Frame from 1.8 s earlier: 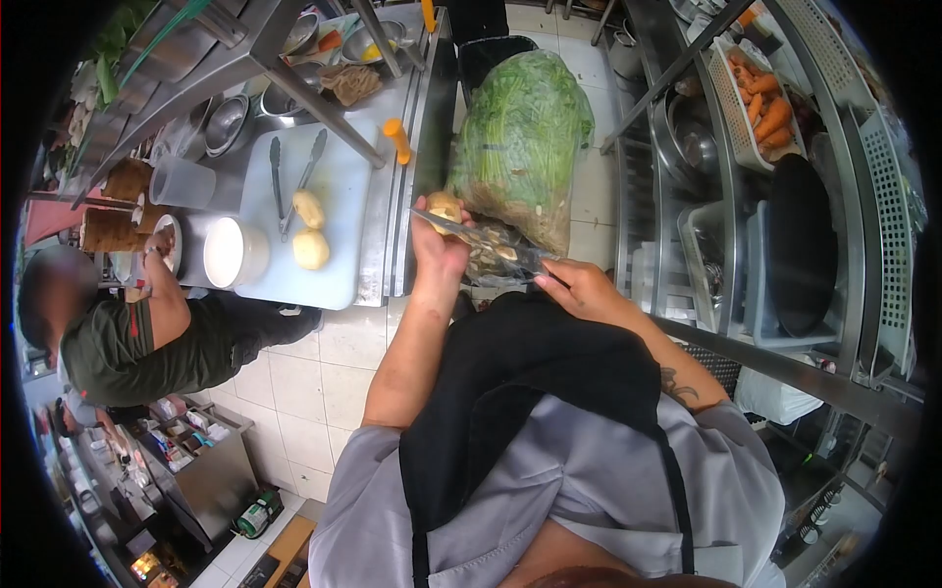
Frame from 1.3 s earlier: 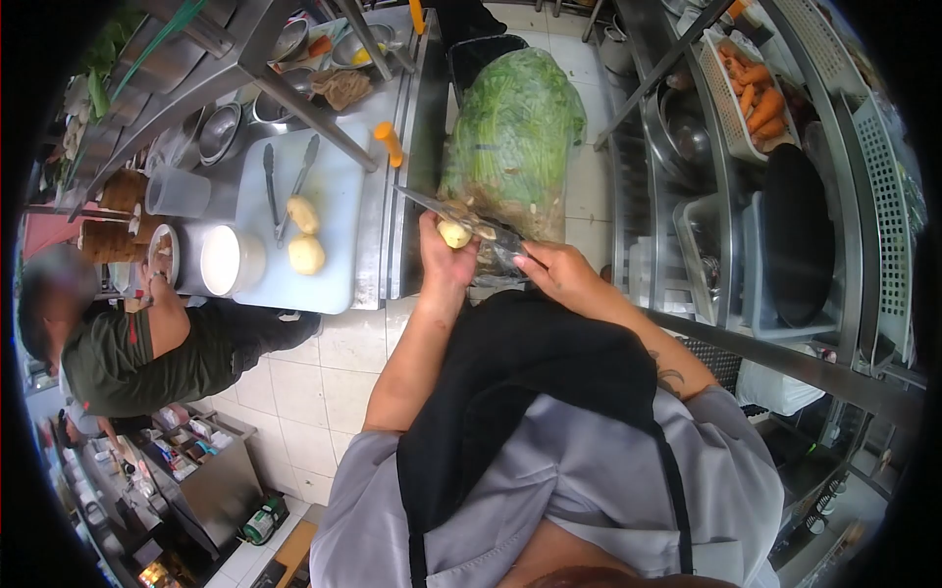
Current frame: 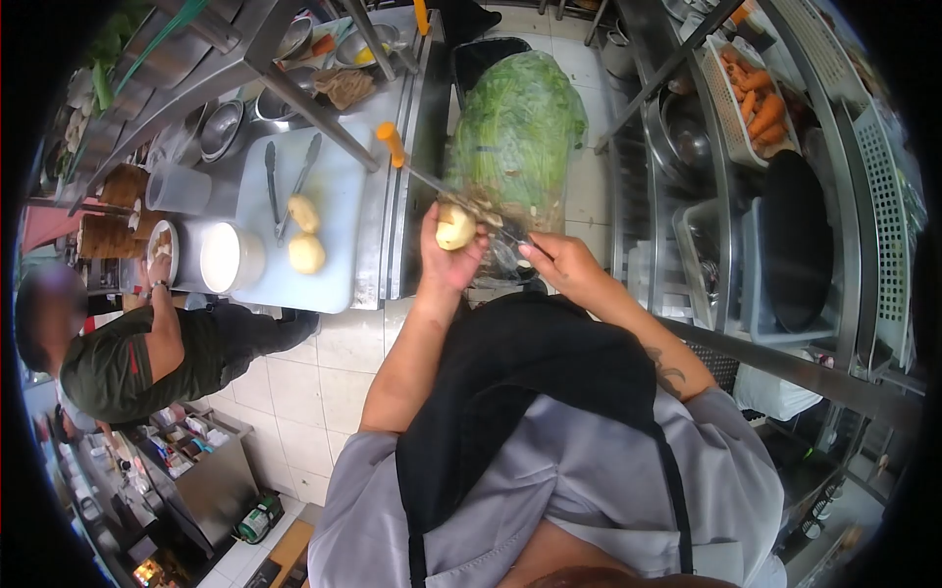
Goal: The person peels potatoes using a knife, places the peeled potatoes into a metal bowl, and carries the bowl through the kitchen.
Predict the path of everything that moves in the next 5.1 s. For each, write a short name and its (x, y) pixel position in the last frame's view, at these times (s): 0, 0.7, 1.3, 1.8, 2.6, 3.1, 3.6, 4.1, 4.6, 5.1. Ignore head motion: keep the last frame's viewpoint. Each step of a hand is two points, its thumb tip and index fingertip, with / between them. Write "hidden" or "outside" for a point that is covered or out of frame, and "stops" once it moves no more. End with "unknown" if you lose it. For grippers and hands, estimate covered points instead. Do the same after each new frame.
large potato: (455, 226) (445, 224) (454, 227) (460, 240) (446, 235) (457, 237) (449, 233) (449, 230) (464, 244) (457, 246)
black-handled chef's knife: (483, 215) (490, 240) (488, 238) (477, 229) (477, 233) (490, 243) (492, 241) (485, 240) (482, 236) (481, 230)
left hand: (437, 206)/(464, 203) (425, 205)/(453, 198) (430, 207)/(461, 201) (437, 217)/(468, 214) (425, 210)/(450, 209) (433, 215)/(457, 213) (425, 212)/(446, 208) (424, 213)/(452, 207) (445, 220)/(467, 220) (440, 220)/(463, 223)
right hand: (525, 252)/(536, 255) (536, 276)/(542, 263) (533, 274)/(539, 261) (519, 262)/(529, 259) (526, 264)/(533, 258) (539, 275)/(542, 260) (540, 273)/(545, 264) (535, 276)/(540, 268) (524, 266)/(532, 261) (527, 261)/(537, 268)

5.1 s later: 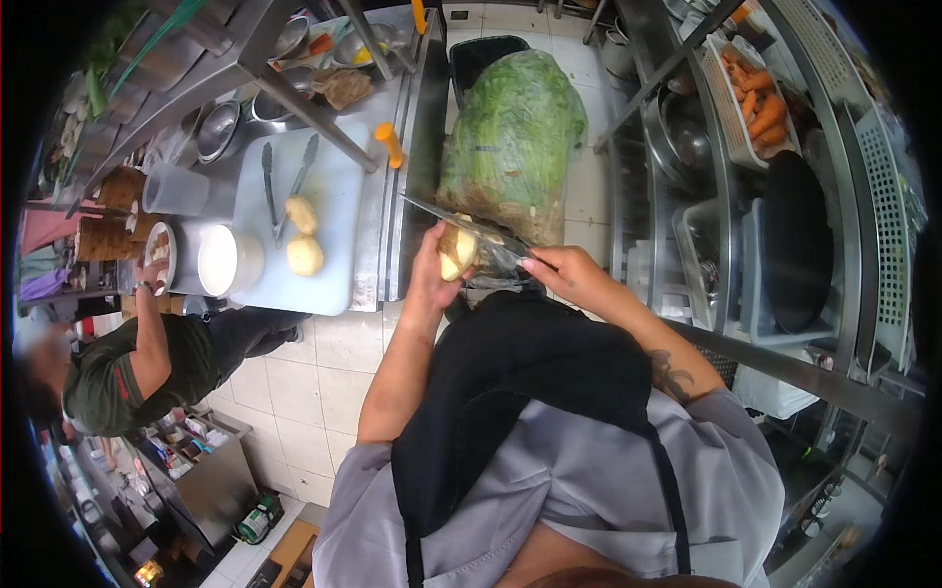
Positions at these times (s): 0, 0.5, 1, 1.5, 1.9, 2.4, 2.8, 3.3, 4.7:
large potato: (456, 248) (443, 231) (465, 243) (470, 240) (454, 233) (453, 233) (467, 245) (457, 241) (461, 225)
black-handled chef's knife: (481, 232) (487, 243) (488, 223) (493, 216) (493, 238) (493, 243) (488, 205) (503, 205) (504, 221)
left hand: (440, 222)/(462, 225) (417, 212)/(437, 209) (446, 214)/(465, 215) (447, 213)/(469, 211) (432, 211)/(454, 208) (430, 211)/(453, 211) (446, 220)/(470, 223) (437, 221)/(461, 220) (440, 200)/(471, 197)
right hand: (528, 265)/(537, 271) (540, 275)/(546, 266) (534, 255)/(542, 251) (539, 252)/(544, 245) (544, 273)/(552, 268) (545, 279)/(552, 270) (528, 245)/(538, 242) (536, 235)/(539, 243) (537, 247)/(534, 265)

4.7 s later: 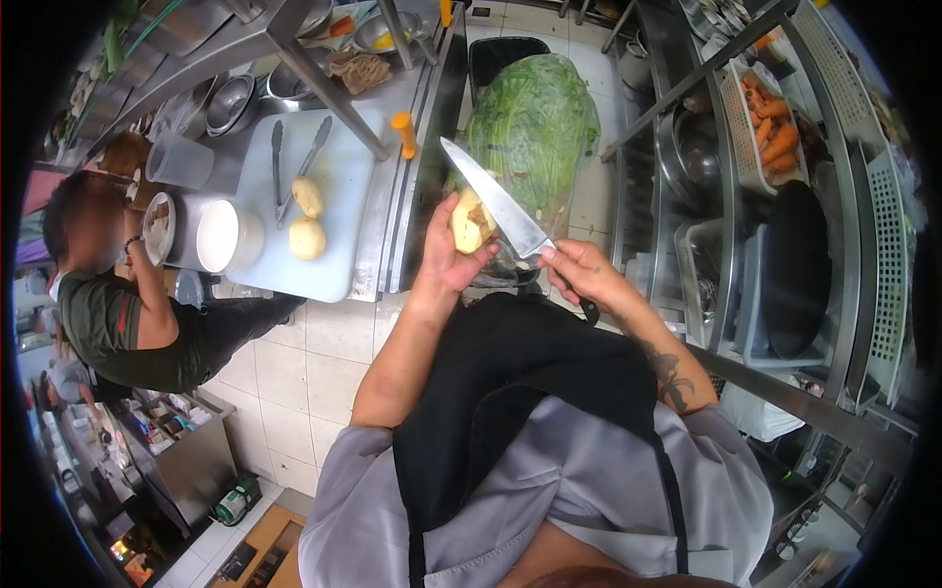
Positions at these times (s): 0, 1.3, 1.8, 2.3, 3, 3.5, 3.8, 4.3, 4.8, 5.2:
large potato: (471, 222) (475, 228) (473, 224) (468, 218) (468, 220) (466, 215) (476, 224) (469, 219) (459, 208) (452, 199)
black-handled chef's knife: (515, 222) (517, 240) (518, 217) (521, 237) (518, 231) (529, 242) (523, 241) (517, 234) (510, 221) (509, 235)
left hand: (452, 195)/(484, 194) (463, 201)/(486, 198) (459, 204)/(486, 203) (449, 194)/(477, 195) (452, 202)/(484, 197) (449, 195)/(475, 196) (462, 199)/(487, 198) (453, 197)/(481, 192) (434, 196)/(464, 190) (424, 186)/(445, 182)
right hand: (546, 251)/(541, 269) (552, 268)/(553, 289) (546, 246)/(543, 266) (557, 268)/(558, 288) (551, 262)/(553, 283) (565, 275)/(568, 295) (559, 272)/(561, 293) (552, 263)/(556, 284) (554, 271)/(552, 246) (559, 283)/(554, 254)

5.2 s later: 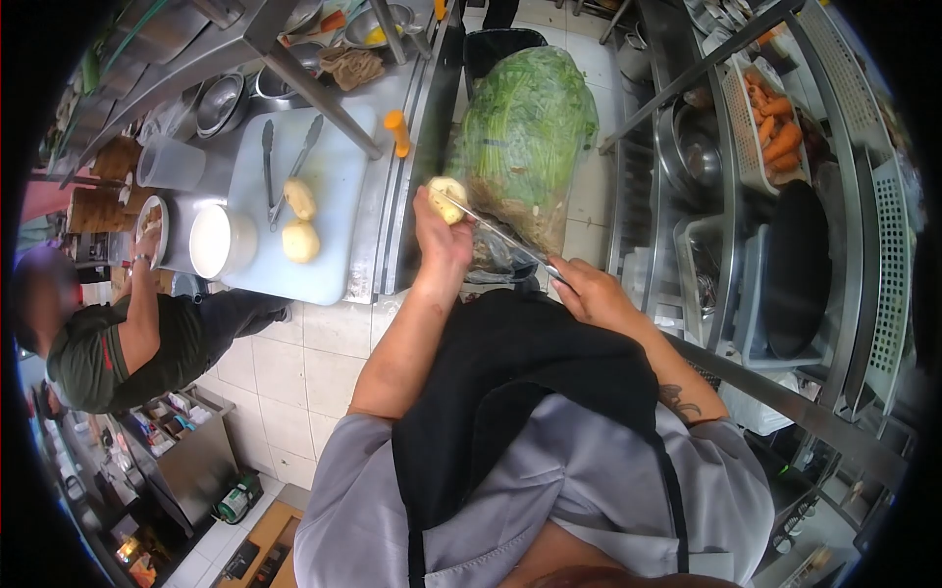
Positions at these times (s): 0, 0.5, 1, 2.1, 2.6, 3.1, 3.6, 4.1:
large potato: (447, 200) (455, 208) (448, 209) (467, 211) (470, 248) (489, 251) (524, 263) (477, 240)
black-handled chef's knife: (506, 238) (512, 209) (496, 240) (518, 249) (544, 234) (550, 246) (546, 229) (555, 223)
left hand: (419, 188)/(440, 182) (429, 196)/(452, 192) (430, 199)/(450, 190) (447, 192)/(473, 187) (485, 252)/(470, 198) (491, 265)/(496, 203) (526, 280)/(548, 226) (486, 250)/(470, 207)
right hand: (557, 287)/(552, 258) (547, 270)/(540, 252) (553, 288)/(548, 259) (559, 279)/(562, 299) (567, 260)/(562, 263) (585, 275)/(581, 278) (600, 276)/(582, 247) (625, 271)/(604, 237)

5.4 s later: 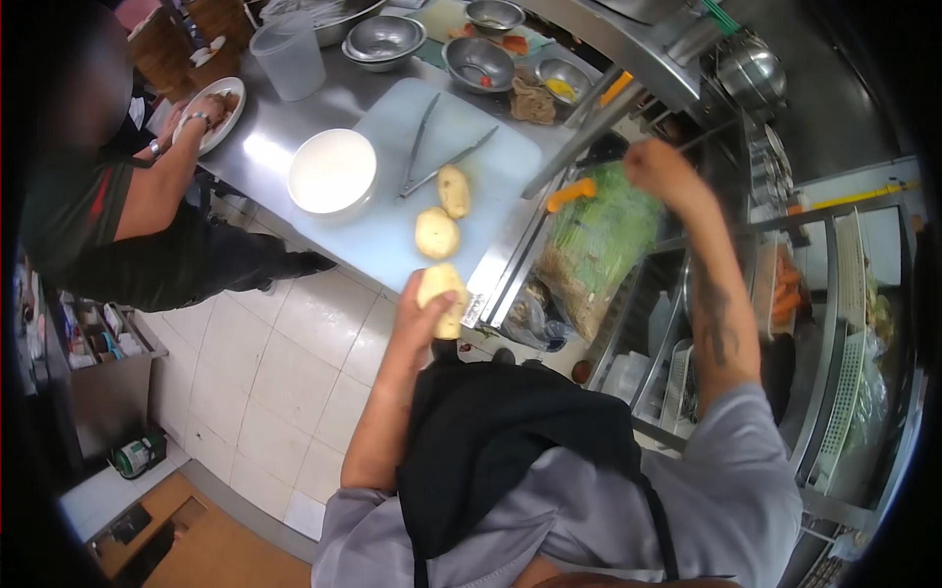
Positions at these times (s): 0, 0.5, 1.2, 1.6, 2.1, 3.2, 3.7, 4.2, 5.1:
large potato: (442, 298) (391, 292) (384, 378) (450, 387) (510, 379) (469, 406) (424, 396) (546, 367) (679, 291)
oblong peeled potato: (453, 191) (460, 191) (406, 337) (479, 366) hidden (503, 387) (465, 383) (578, 357) (689, 300)
round peeled potato: (436, 232) (436, 232) (419, 237) (474, 343) (548, 347) (475, 356) (452, 353) (560, 316) (681, 265)
left hand: (451, 294)/(445, 272) (363, 273)/(390, 261) (343, 378)/(369, 328) (425, 371)/(448, 338) (504, 332)/(519, 307) (447, 387)/(471, 341) (403, 349)/(440, 329) (540, 318)/(580, 312) (681, 251)/(679, 266)
right hand: (621, 173)/(629, 172) (446, 191)/(455, 194) (415, 259)/(417, 225) (481, 377)/(452, 324) (552, 375)/(552, 325) (475, 378)/(468, 345) (445, 379)/(438, 335) (656, 319)/(654, 309) (702, 295)/(699, 298)

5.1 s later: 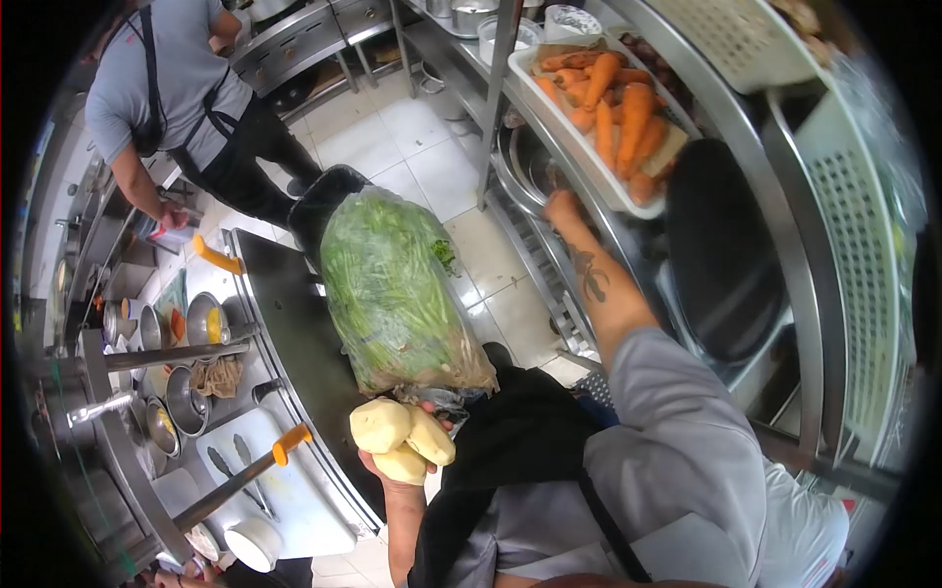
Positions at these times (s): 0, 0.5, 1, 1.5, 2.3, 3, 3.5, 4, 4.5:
large potato: (399, 463) (415, 418) (408, 444) (387, 509) (330, 572) (348, 569) (403, 586) outside outside
oblong peeled potato: (430, 437) (443, 393) (434, 416) (401, 481) (317, 553) (322, 575) outside outside outside
round peeled potato: (380, 425) (399, 389) (389, 415) (355, 484) (293, 561) (321, 559) (375, 584) outside outside
steel mixing bowl: hidden (539, 158) (539, 155) (430, 277) (328, 544) (330, 568) outside outside outside
left hand: (349, 445)/(395, 395) (372, 408)/(399, 364) (367, 436)/(388, 387) (344, 508)/(352, 457) (299, 579)/(296, 553) (355, 553)/(354, 540) outside outside outside
right hand: (546, 198)/(550, 199) (529, 174)/(544, 170) (577, 161)/(570, 159) (437, 304)/(443, 308) (376, 547)/(376, 545) (379, 563)/(371, 565) (403, 561)/(389, 559) (395, 565)/(381, 559) outside/(346, 587)

